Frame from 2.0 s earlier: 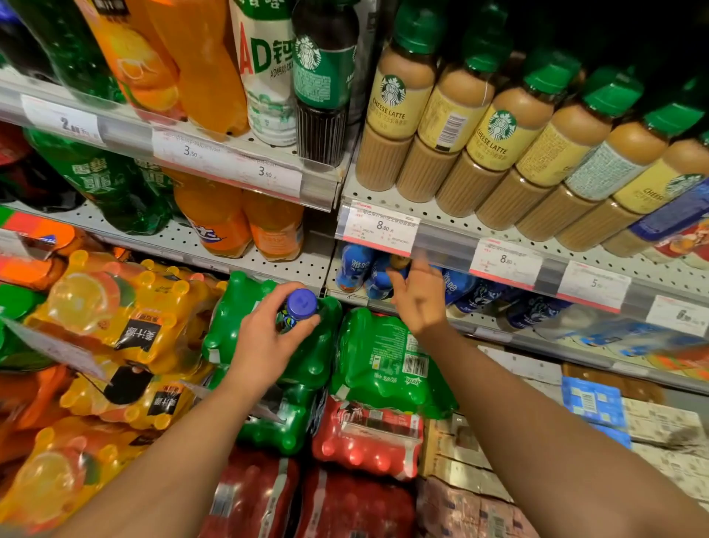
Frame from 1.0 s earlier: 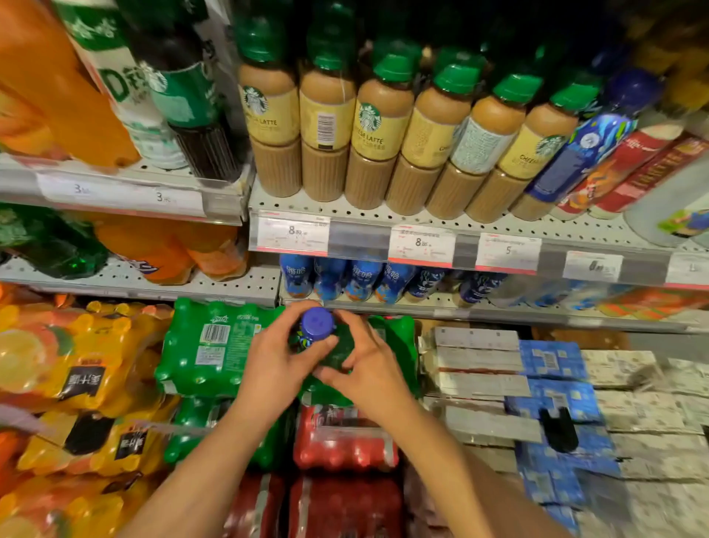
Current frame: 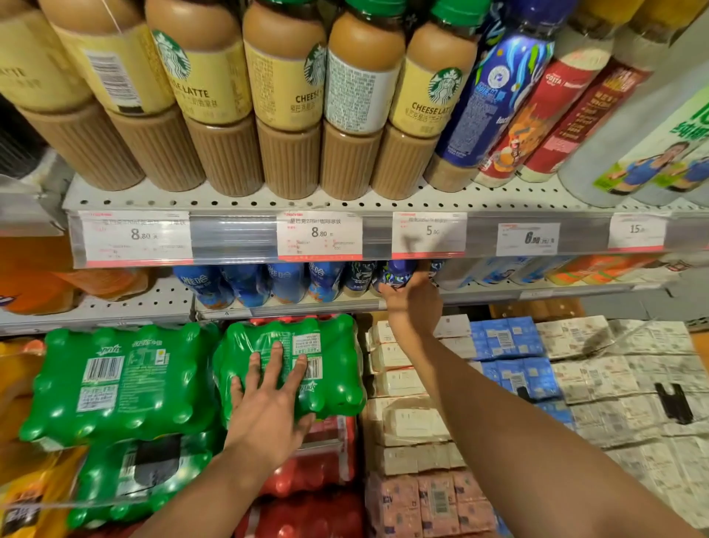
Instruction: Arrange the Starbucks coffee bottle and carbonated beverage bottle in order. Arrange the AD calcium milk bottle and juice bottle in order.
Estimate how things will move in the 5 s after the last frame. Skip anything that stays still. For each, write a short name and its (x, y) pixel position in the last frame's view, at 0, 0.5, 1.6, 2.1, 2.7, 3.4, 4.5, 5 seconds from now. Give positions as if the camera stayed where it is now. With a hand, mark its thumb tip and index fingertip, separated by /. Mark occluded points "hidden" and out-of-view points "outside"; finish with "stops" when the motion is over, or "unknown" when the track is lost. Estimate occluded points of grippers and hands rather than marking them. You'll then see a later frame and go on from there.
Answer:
left hand: (316, 409)/(302, 350) (317, 412)/(302, 349) (306, 315)/(309, 267) unknown
right hand: (380, 283)/(407, 283) (381, 273)/(405, 292) (434, 268)/(413, 191) unknown

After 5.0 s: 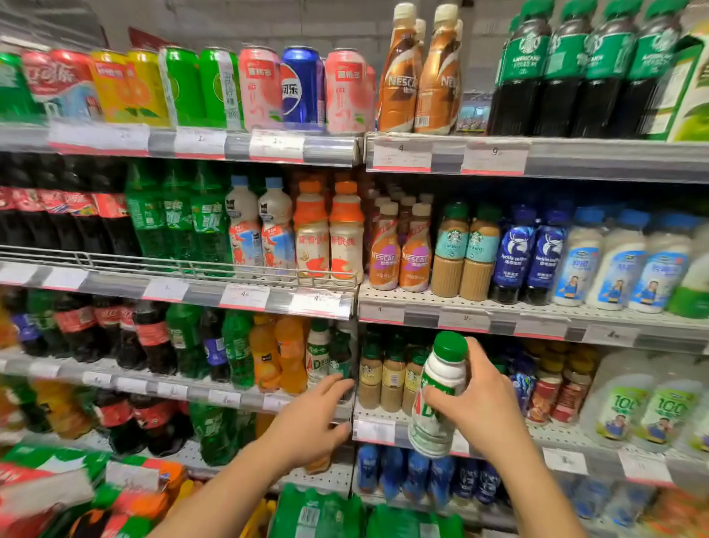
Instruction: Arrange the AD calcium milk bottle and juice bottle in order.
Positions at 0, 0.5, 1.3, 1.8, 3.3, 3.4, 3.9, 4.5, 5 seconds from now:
white AD calcium milk bottle: (439, 394) (418, 405) (364, 380) (343, 367) (341, 369) (342, 368) (342, 367) (341, 365) (342, 361)
Starbucks black coffee bottle: (341, 357) (342, 341) (298, 327) (274, 342) stops
left hand: (352, 422)/(354, 375) (348, 357)/(346, 336) (300, 330)/(298, 306) (287, 334)/(283, 316) (284, 332)/(276, 315) (284, 332)/(276, 315) (285, 330)/(277, 314) (285, 329)/(278, 314) (292, 322)/(287, 302)
right hand: (421, 396)/(439, 358) (399, 396)/(413, 358) (355, 381)/(372, 352) (334, 368)/(352, 339) (305, 331)/(329, 317) (305, 332)/(326, 324) (308, 340)/(319, 317) (338, 354)/(344, 327) (335, 370)/(330, 340)

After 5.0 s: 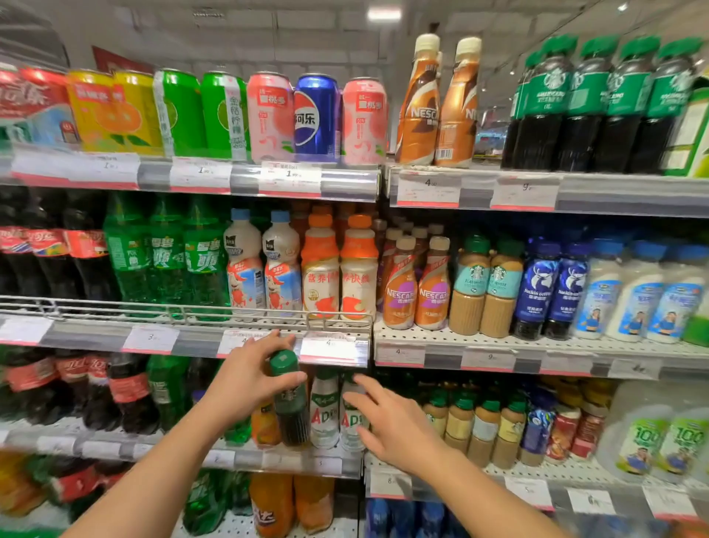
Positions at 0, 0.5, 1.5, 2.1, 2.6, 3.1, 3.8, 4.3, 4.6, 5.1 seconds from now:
Starbucks black coffee bottle: (290, 397) (418, 351) (514, 109) (512, 107) (503, 109) stops
left hand: (310, 377)/(301, 350) (439, 301)/(420, 279) (413, 255)/(402, 197) (414, 256)/(404, 201) (418, 251)/(408, 197) (427, 246)/(415, 196) (254, 260)/(250, 207) (203, 252)/(210, 189) (201, 257)/(207, 201) (147, 359)/(167, 309)
right hand: (355, 425)/(346, 389) (397, 364)/(407, 316) (496, 100)/(545, 82) (508, 137)/(529, 149) (501, 141)/(524, 154) (525, 169)/(521, 163) (405, 229)/(403, 202) (336, 243)/(349, 191) (322, 243)/(336, 201) (265, 418)/(285, 390)

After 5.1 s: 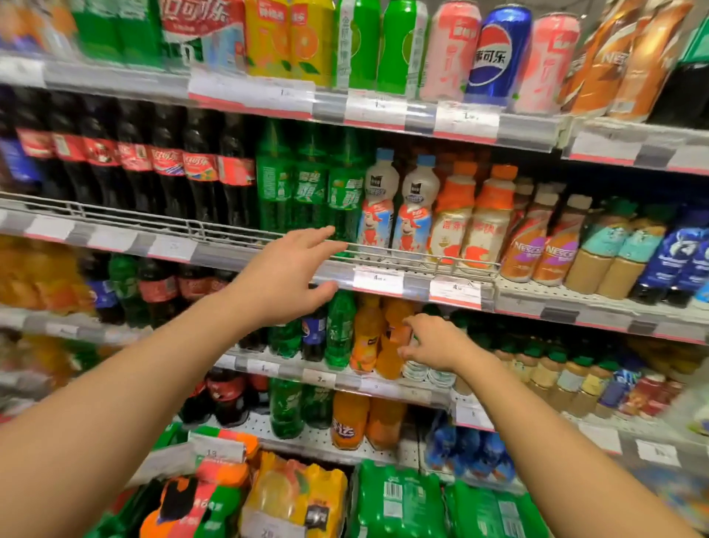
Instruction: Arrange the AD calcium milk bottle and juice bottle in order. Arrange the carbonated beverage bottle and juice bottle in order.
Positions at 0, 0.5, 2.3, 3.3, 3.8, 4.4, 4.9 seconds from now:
orange juice bottle with yellow cap: (367, 335) (367, 335) (370, 335) (317, 361) (231, 410) (19, 397) outside
left hand: (337, 282)/(343, 240) (300, 361)/(304, 321) (373, 318)/(366, 310) (316, 348)/(314, 329) (230, 381)/(219, 363) (17, 376)/(5, 359) outside
right hand: (397, 347)/(405, 326) (397, 314)/(407, 313) (409, 316)/(405, 328) (416, 323)/(431, 327) (332, 404)/(331, 397) (186, 390)/(182, 384) outside

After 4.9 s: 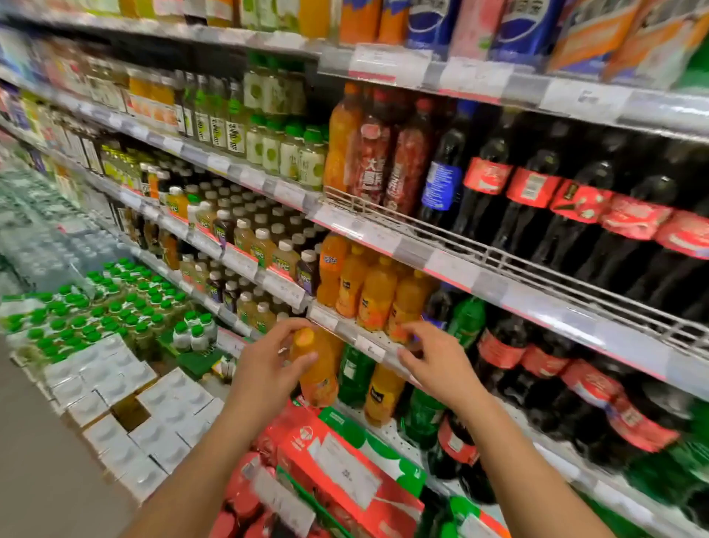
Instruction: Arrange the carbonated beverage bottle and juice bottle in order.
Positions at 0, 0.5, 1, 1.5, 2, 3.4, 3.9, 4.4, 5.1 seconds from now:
orange juice bottle with yellow cap: (315, 366) (218, 353) (201, 361) (242, 307) (312, 263) (335, 265) (335, 265) (335, 265) hidden
orange Fanta soda bottle: (331, 268) (327, 272) (331, 273) (340, 307) (386, 376) (481, 443) (513, 496) (507, 479) outside
left hand: (317, 353)/(313, 330) (224, 347)/(224, 322) (208, 354)/(208, 333) (247, 302)/(244, 286) (316, 254)/(314, 241) (373, 316)/(385, 297) (415, 293)/(406, 302) (404, 292)/(402, 297) (597, 432)/(614, 401)
right hand: (397, 351)/(398, 332) (314, 254)/(329, 249) (322, 235)/(339, 241) (339, 294)/(344, 282) (388, 358)/(394, 350) (493, 409)/(498, 415) (527, 475)/(531, 466) (522, 457)/(526, 449) outside

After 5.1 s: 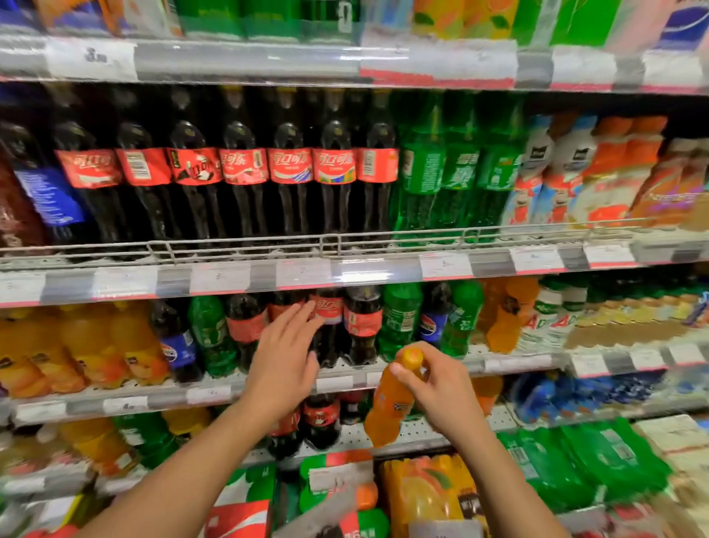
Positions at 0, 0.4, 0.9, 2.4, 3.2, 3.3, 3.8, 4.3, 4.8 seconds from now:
orange Fanta soda bottle: (393, 397) (493, 375) (530, 321) (497, 310) stops
small Pepsi bottle with blue cap: (433, 316) (433, 316) (433, 316) (433, 316) (434, 323) (434, 324) (445, 343) (410, 395) (406, 397)
left hand: (313, 354)/(319, 319) (425, 331)/(437, 294) (429, 313)/(438, 267) (440, 315)/(439, 266) (377, 333)/(381, 294) (379, 334)/(382, 302) (376, 336)/(390, 325) (287, 389)/(290, 368) (217, 323)/(197, 294)
right hand: (393, 364)/(402, 368) (494, 342)/(503, 348) (540, 299)/(541, 298) (492, 319)/(492, 300) (434, 301)/(444, 292) (433, 303)/(449, 289) (453, 325)/(464, 321) (417, 378)/(424, 366) (410, 384)/(416, 369)

